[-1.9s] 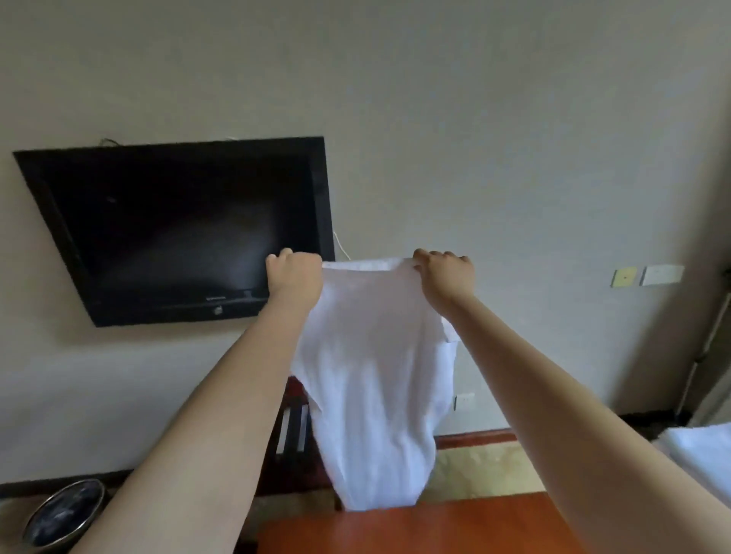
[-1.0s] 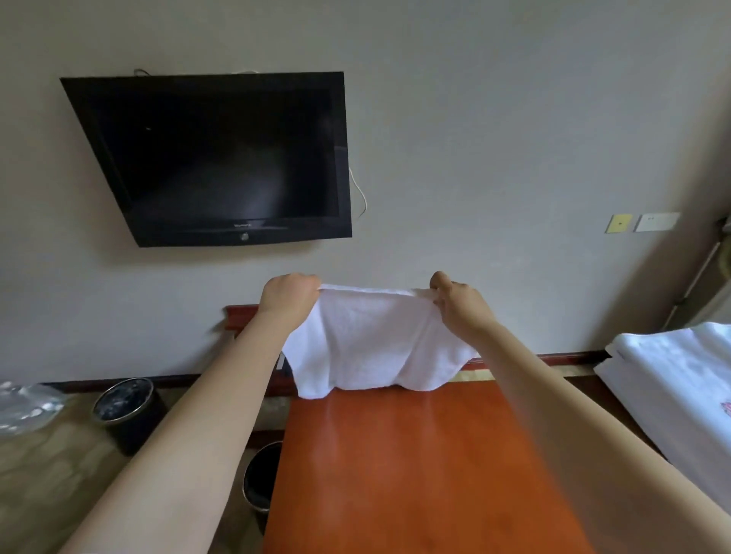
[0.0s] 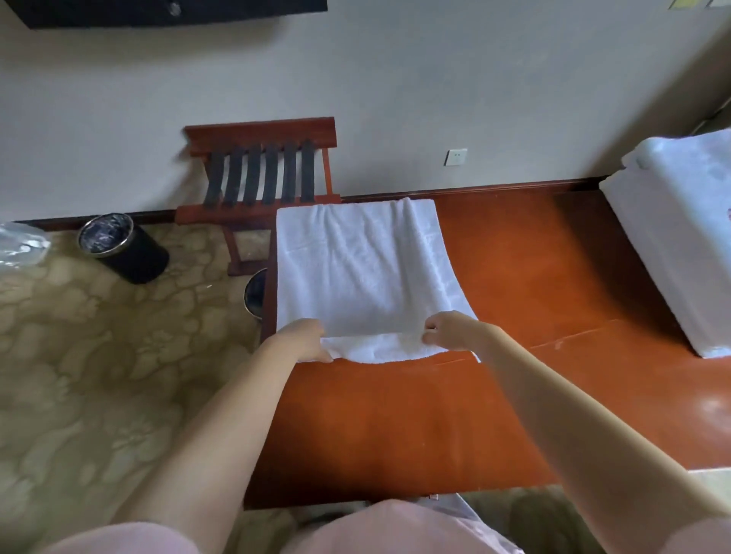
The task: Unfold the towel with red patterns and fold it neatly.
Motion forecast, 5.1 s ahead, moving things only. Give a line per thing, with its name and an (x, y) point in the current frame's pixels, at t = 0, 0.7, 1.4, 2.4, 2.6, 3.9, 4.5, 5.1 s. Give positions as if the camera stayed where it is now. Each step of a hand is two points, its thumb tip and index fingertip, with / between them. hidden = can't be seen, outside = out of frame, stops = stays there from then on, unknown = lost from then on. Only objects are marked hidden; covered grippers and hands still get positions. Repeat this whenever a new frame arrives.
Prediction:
white towel with red flower emblem: (365, 274) (386, 317) (386, 364) (390, 286) (385, 264) (382, 309) (390, 343) (386, 326)
left hand: (330, 359)/(322, 352) (330, 446)/(328, 440) (310, 490)/(306, 496) (285, 246)/(291, 243) (281, 209)/(291, 205) (311, 249)/(313, 250) (307, 268)/(301, 279) (295, 263)/(291, 271)
right hand: (428, 335)/(436, 342) (468, 445)/(458, 426) (490, 482)/(471, 475) (455, 218)/(459, 225) (449, 180)/(450, 184) (424, 240)/(429, 240) (434, 252)/(441, 260) (419, 238)/(428, 249)

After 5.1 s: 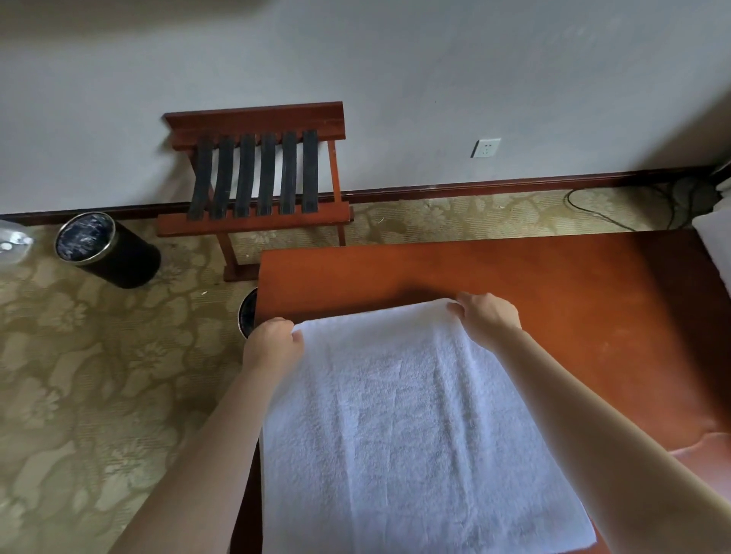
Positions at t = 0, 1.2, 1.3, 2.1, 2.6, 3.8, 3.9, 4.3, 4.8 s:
white towel with red flower emblem: (405, 428) (396, 415) (397, 413) (406, 421) (421, 442) (446, 452) (449, 463) outside (422, 422)
left hand: (288, 330)/(282, 347) (354, 324)/(346, 325) (354, 318)/(345, 322) (362, 317)/(346, 314) (342, 310)/(340, 309) (367, 311)/(301, 344) (367, 334)/(304, 379) (365, 422)/(264, 504) (332, 317)/(328, 318)
right hand: (451, 299)/(462, 311) (403, 306)/(411, 305) (403, 303)/(410, 304) (420, 314)/(434, 313) (444, 310)/(471, 299) (534, 305)/(597, 320) (534, 325)/(593, 343) (585, 446)/(677, 470) (496, 321)/(502, 315)

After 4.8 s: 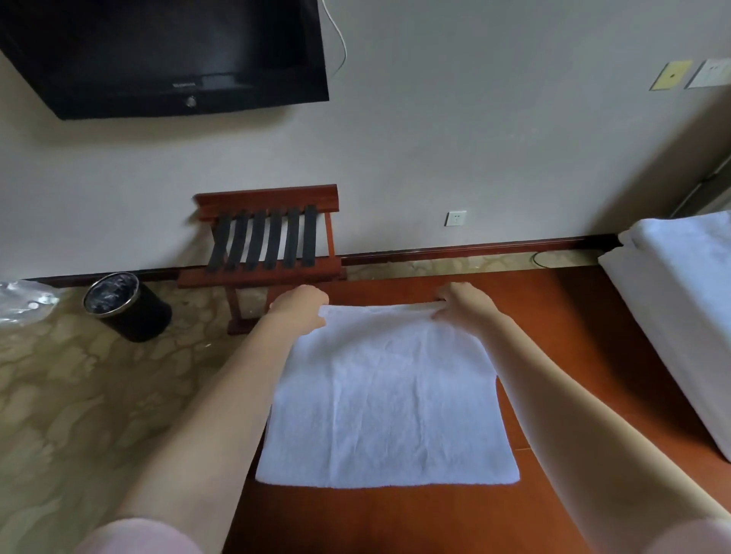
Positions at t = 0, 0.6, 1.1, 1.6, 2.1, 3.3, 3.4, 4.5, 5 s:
white towel with red flower emblem: (386, 394) (381, 354) (379, 368) (379, 381) stops
left hand: (320, 316)/(317, 317) (298, 289)/(306, 290) (289, 319)/(299, 318) (276, 384)/(291, 374) (282, 430)/(297, 420) (351, 386)/(348, 366) (366, 384)/(362, 368) (297, 397)/(268, 382) (297, 387)/(270, 343)
right hand: (436, 316)/(441, 312) (451, 283)/(444, 286) (468, 329)/(459, 328) (491, 401)/(469, 379) (485, 435)/(462, 413) (409, 362)/(413, 338) (418, 371)/(419, 346) (376, 382)/(379, 357) (375, 383)/(378, 357)

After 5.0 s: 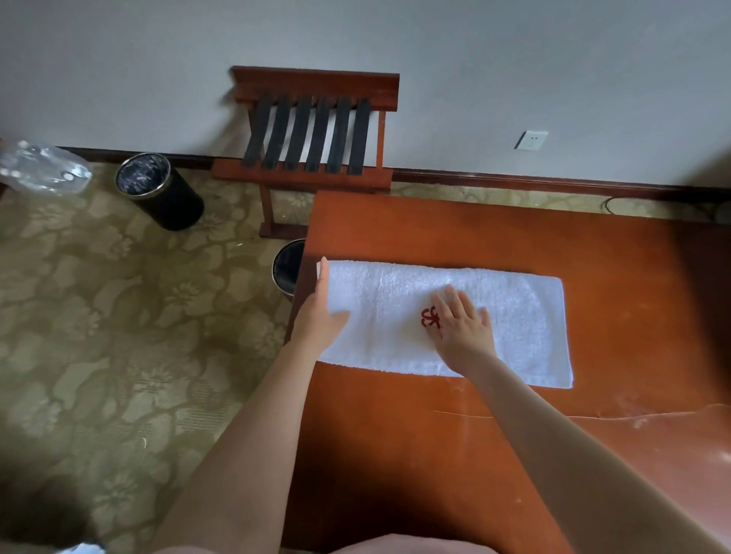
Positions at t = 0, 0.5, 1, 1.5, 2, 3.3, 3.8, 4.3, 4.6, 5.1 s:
white towel with red flower emblem: (432, 320) (458, 322) (459, 323) (475, 313) (647, 325) outside outside outside outside outside
left hand: (343, 310)/(318, 257) (386, 301)/(397, 268) (390, 300)/(397, 263) (410, 282)/(412, 233) (568, 279)/(587, 217) outside outside outside outside outside
right hand: (430, 320)/(436, 292) (533, 323)/(554, 296) (528, 335)/(540, 302) (558, 311)/(564, 273) outside outside outside outside outside outside

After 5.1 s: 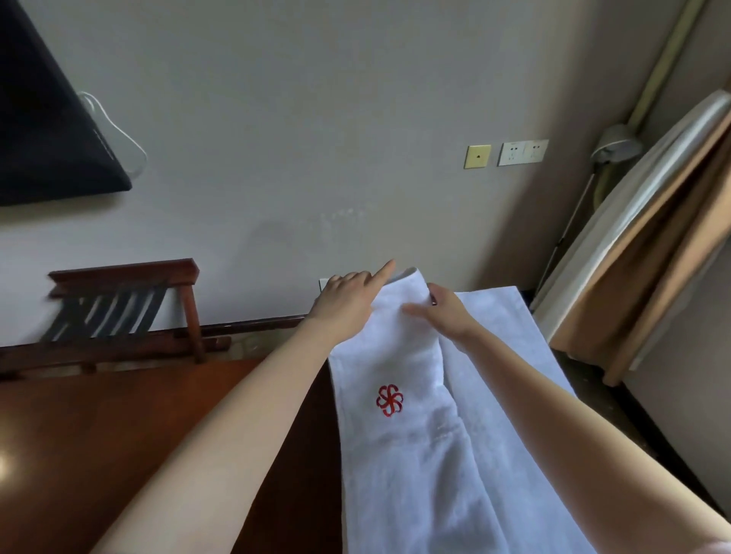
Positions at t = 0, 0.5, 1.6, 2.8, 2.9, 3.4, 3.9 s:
white towel with red flower emblem: (397, 411) (395, 400) (403, 417) (400, 418) (400, 419) (399, 431) (398, 437)
left hand: (364, 298)/(387, 253) (374, 310)/(376, 292) (378, 350)/(358, 325) (372, 504)/(349, 502) (379, 510)/(350, 488) (379, 535)/(365, 483) (380, 544)/(371, 496)
right hand: (403, 306)/(420, 306) (411, 307)/(424, 300) (425, 338)/(426, 305) (447, 474)/(471, 437) (450, 480)/(477, 437) (466, 516)/(476, 499) (486, 534)/(483, 522)

